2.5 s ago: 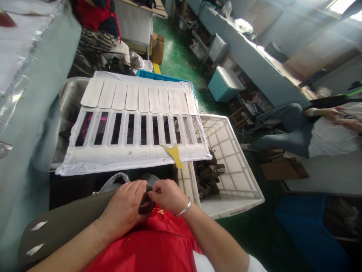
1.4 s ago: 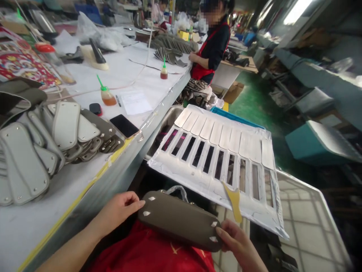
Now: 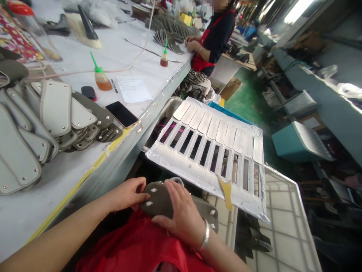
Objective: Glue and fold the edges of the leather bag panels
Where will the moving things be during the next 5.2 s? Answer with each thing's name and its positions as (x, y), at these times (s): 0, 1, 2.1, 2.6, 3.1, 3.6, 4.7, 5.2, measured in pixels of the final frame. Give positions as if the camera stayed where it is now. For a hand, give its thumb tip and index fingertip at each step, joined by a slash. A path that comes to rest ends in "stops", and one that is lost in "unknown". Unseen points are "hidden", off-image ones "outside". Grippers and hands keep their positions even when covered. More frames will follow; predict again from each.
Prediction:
olive leather bag with studded base: (176, 206) (175, 205) (181, 205) (181, 204) (180, 211) (180, 214) (171, 207) (177, 210)
left hand: (152, 195)/(143, 192) (148, 190)/(141, 189) (169, 219)/(175, 189) (173, 218)/(175, 189) (174, 206)/(175, 193) (175, 200)/(175, 187) (214, 239)/(218, 211) (209, 236)/(214, 209)
right hand: (158, 219)/(167, 184) (144, 207)/(151, 181) (186, 227)/(194, 195) (186, 227)/(194, 192) (190, 218)/(192, 196) (188, 184)/(189, 175) (212, 212)/(202, 213) (231, 227)/(225, 237)

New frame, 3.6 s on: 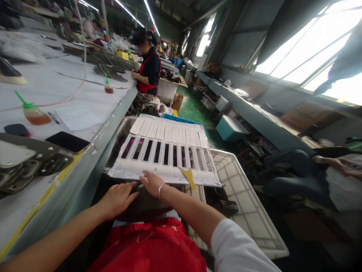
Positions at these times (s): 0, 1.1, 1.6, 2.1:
olive leather bag with studded base: (143, 201) (136, 201) (140, 199) (141, 192)
left hand: (135, 191)/(136, 183) (175, 208)/(174, 187) (171, 208)/(171, 188) (175, 204)/(172, 187)
right hand: (142, 174)/(144, 170) (173, 192)/(167, 198) (183, 193)/(182, 202) (177, 197)/(180, 201)

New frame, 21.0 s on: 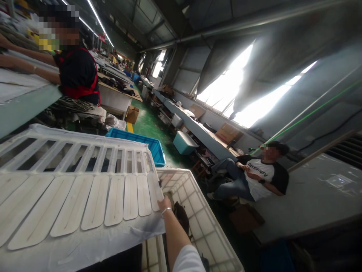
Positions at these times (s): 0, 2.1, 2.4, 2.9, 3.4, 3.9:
white slotted gluing board: (79, 181) (67, 201) stops
dark bag insert with white oval base: (154, 192) (162, 227) outside outside outside outside
right hand: (159, 196)/(160, 195) (200, 253)/(184, 239) outside/(155, 268) outside outside outside

